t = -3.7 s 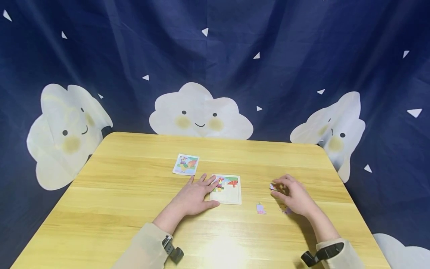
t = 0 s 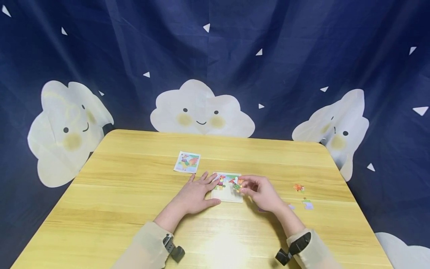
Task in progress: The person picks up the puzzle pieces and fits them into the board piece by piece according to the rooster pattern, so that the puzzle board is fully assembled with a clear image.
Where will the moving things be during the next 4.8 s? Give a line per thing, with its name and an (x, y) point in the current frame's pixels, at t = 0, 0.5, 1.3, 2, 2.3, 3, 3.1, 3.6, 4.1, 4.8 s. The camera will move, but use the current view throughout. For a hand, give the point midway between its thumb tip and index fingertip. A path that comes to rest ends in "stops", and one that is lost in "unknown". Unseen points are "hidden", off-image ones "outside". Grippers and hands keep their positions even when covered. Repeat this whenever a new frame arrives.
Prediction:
green and multicolored puzzle piece: (236, 185) (229, 185) (225, 185) stops
right hand: (238, 186) (230, 186) (226, 187) (225, 187) (225, 187) (225, 187) (225, 187) (234, 184) (258, 184) (290, 188)

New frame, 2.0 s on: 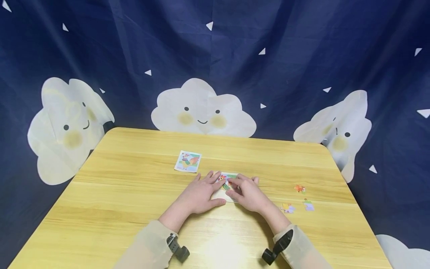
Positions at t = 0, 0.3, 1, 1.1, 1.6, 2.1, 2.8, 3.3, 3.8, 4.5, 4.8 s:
orange-red puzzle piece: (300, 188) (300, 188) (300, 188) (300, 188) (300, 188) (300, 188) (300, 189) (301, 190) (302, 190) (298, 183) (292, 182)
right hand: (226, 187) (226, 187) (225, 187) (226, 187) (235, 184) (259, 185) (291, 189) (299, 191) (300, 191) (295, 183) (289, 183)

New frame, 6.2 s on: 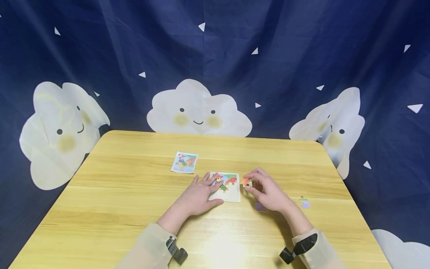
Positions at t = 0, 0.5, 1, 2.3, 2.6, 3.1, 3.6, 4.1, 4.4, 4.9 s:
orange-red puzzle piece: (247, 182) (233, 184) stops
right hand: (244, 184) (231, 186) stops

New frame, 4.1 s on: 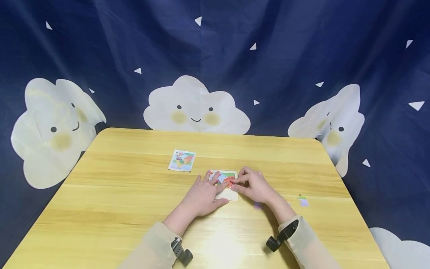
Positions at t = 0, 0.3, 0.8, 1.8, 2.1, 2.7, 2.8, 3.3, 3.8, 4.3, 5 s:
lavender and pink corner puzzle piece: (257, 205) (257, 205) (257, 205) (257, 205) (257, 205) (257, 203) (256, 203) (254, 204) (255, 206) (249, 203) (218, 193)
left hand: (228, 192) (228, 191) (227, 192) (215, 192) (211, 192) stops
right hand: (230, 187) (230, 187) (229, 187) (241, 187) (252, 198) (255, 206) (256, 206) (252, 207) (252, 207) (246, 203) (216, 193)

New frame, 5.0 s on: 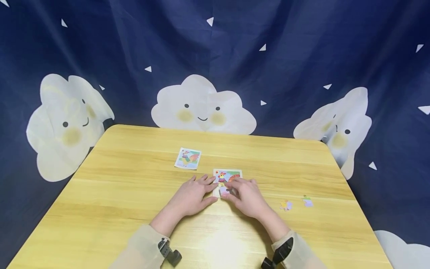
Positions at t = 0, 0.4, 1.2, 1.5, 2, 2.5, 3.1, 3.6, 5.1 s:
right hand: (222, 192) (218, 191) (217, 190) (217, 191) (220, 192) (220, 191) (220, 192) (226, 194) (286, 208)

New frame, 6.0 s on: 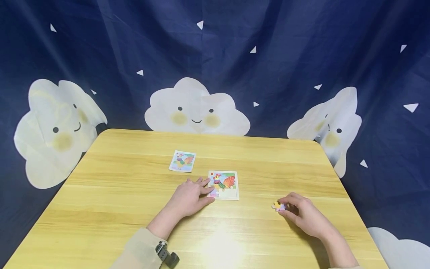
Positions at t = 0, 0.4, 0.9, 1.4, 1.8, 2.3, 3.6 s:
yellow and lavender puzzle piece: (279, 206) (276, 205) (257, 197) (236, 192) (223, 191) stops
right hand: (278, 209) (275, 207) (256, 200) (235, 196) (223, 194) (220, 193) (224, 195)

